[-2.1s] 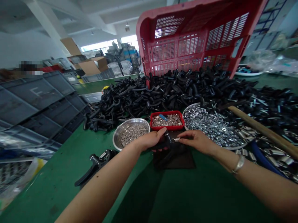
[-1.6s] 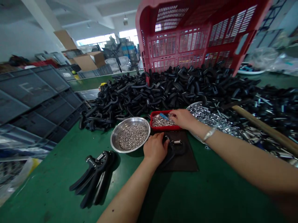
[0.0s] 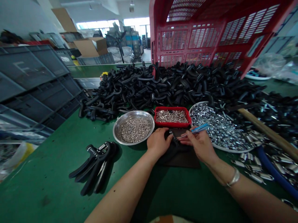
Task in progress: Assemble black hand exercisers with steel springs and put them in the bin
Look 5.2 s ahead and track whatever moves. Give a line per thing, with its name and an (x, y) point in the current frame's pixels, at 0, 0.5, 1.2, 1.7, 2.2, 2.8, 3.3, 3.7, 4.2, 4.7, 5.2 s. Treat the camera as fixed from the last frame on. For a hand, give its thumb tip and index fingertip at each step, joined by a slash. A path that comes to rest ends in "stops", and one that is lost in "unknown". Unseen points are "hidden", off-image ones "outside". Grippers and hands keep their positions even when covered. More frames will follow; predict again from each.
small blue-handled screwdriver: (196, 131) (195, 131) (191, 128) (183, 133) (193, 133) (194, 104) (170, 112) stops
left hand: (172, 134)/(168, 129) (172, 134)/(168, 129) (171, 134)/(168, 129) (172, 134)/(168, 129) (172, 135)/(168, 129) (174, 134)/(169, 126) (143, 130)/(142, 131) (139, 127)/(138, 127) (139, 127)/(140, 128) (139, 126)/(139, 127) (142, 130)/(142, 131)
right hand: (185, 131)/(189, 130) (187, 132)/(191, 130) (182, 128)/(187, 128) (178, 134)/(181, 132) (182, 135)/(185, 133) (184, 109)/(186, 105) (151, 122)/(153, 122) unknown

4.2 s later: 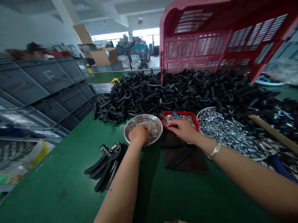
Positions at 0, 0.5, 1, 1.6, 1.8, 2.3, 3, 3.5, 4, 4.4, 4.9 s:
left hand: (148, 130)/(148, 131) (148, 129)/(148, 130) (150, 133)/(150, 134) (153, 126)/(153, 127) (153, 123)/(154, 126) (154, 118)/(152, 125) (151, 128)/(150, 129) (175, 136)/(176, 133) (177, 140)/(177, 140) stops
right hand: (169, 127)/(167, 128) (196, 140)/(192, 137) (198, 142)/(194, 140) (197, 144)/(190, 138) (185, 137)/(181, 133) (154, 123)/(152, 122) (190, 146)/(188, 145) (189, 147)/(187, 147) (187, 145)/(187, 146) (186, 144)/(186, 146) (184, 145)/(188, 147)

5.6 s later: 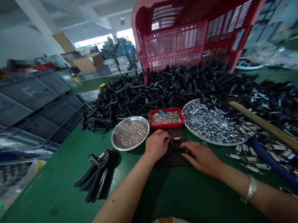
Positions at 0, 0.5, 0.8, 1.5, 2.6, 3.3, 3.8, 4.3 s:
wooden-handled hammer: (258, 123) (258, 123) (258, 123) (276, 127) (224, 153) hidden hidden (250, 127)
black hand exerciser with spring: (173, 147) (176, 146) (174, 146) (171, 147) (172, 147) (168, 147) (166, 151) (93, 170)
left hand: (169, 139)/(170, 138) (169, 139)/(171, 140) (168, 143)/(172, 140) (172, 156)/(173, 142) (171, 157)/(173, 142) (169, 156)/(164, 137) (168, 164)/(160, 144) (99, 166)/(88, 163)
right hand: (184, 154)/(181, 149) (185, 156)/(181, 148) (217, 144)/(212, 134) (267, 125)/(272, 128) (241, 165)/(222, 147) unknown

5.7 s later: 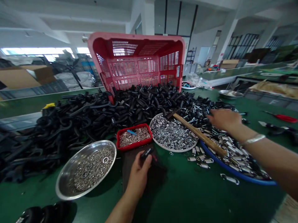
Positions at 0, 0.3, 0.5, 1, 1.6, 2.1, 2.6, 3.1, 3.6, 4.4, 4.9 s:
black exerciser handle: (145, 157) (143, 163) (159, 159) (181, 139) (174, 139) (170, 162) (169, 164) (166, 166) (157, 164) (159, 164) (160, 165)
steel spring: hidden hidden hidden (220, 126) (218, 128) (218, 130) (218, 129) (183, 155) (166, 149) (165, 148) (159, 149)
left hand: (152, 156)/(151, 154) (154, 158)/(150, 157) (162, 158)/(164, 157) (176, 140)/(178, 138) (174, 141)/(176, 137) (180, 157)/(177, 160) (179, 158)/(175, 158) (174, 156)/(171, 156) (162, 150)/(162, 150) (162, 150)/(160, 151) (167, 154)/(166, 155)

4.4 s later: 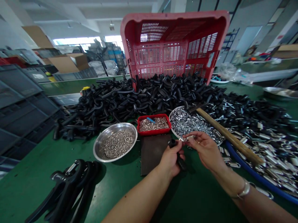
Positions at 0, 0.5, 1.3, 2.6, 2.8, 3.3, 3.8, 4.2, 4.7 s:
black exerciser handle: (177, 154) (178, 154) (170, 151) (170, 153) (171, 152) (171, 152) (165, 148) (157, 142) (162, 143)
steel spring: (186, 139) (182, 139) (171, 137) (167, 136) (170, 136) (170, 133) (170, 130) (160, 128) (164, 129)
black-knobbed adjustment screw: hidden hidden hidden hidden hidden (213, 111) (176, 138) (163, 145) (173, 135)
left hand: (182, 141)/(179, 142) (188, 146)/(185, 147) (171, 137)/(176, 140) (175, 136)/(175, 138) (175, 136)/(176, 140) (171, 134)/(175, 139) (167, 138)/(170, 142) (157, 145)/(162, 143) (167, 134)/(168, 136)
right hand: (189, 138)/(190, 135) (183, 140)/(178, 136) (181, 129)/(176, 127) (176, 141)/(176, 137) (204, 117)/(205, 116) (210, 113)/(209, 114) (177, 143)/(172, 137) (171, 157)/(161, 150) (171, 138)/(173, 138)

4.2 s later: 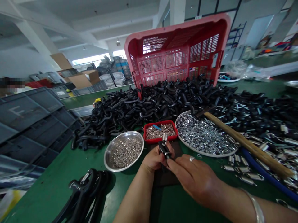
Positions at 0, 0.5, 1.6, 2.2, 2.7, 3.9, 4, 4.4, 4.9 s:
black exerciser handle: (163, 152) (168, 152) (168, 153) (177, 153) (164, 165) (165, 156) stops
steel spring: (164, 138) (169, 138) (170, 139) (179, 143) (178, 162) (179, 153) stops
black-knobbed adjustment screw: (168, 155) (179, 144) (178, 145) (187, 158) (170, 175) (174, 162) (172, 161) (171, 164) (171, 164)
left hand: (163, 156)/(169, 153) (173, 143)/(174, 145) (176, 144)/(173, 146) (194, 165)/(184, 153) (175, 189)/(169, 173) (176, 169)/(168, 154) (175, 168)/(167, 152) (160, 135)/(159, 134) (162, 131)/(159, 132)
right hand: (178, 169)/(167, 161) (177, 148)/(179, 147) (177, 147)/(179, 147) (185, 146)/(187, 162) (176, 166)/(172, 159) (176, 154)/(177, 154) (177, 153)/(177, 154) (189, 140)/(188, 140) (226, 130)/(235, 130)

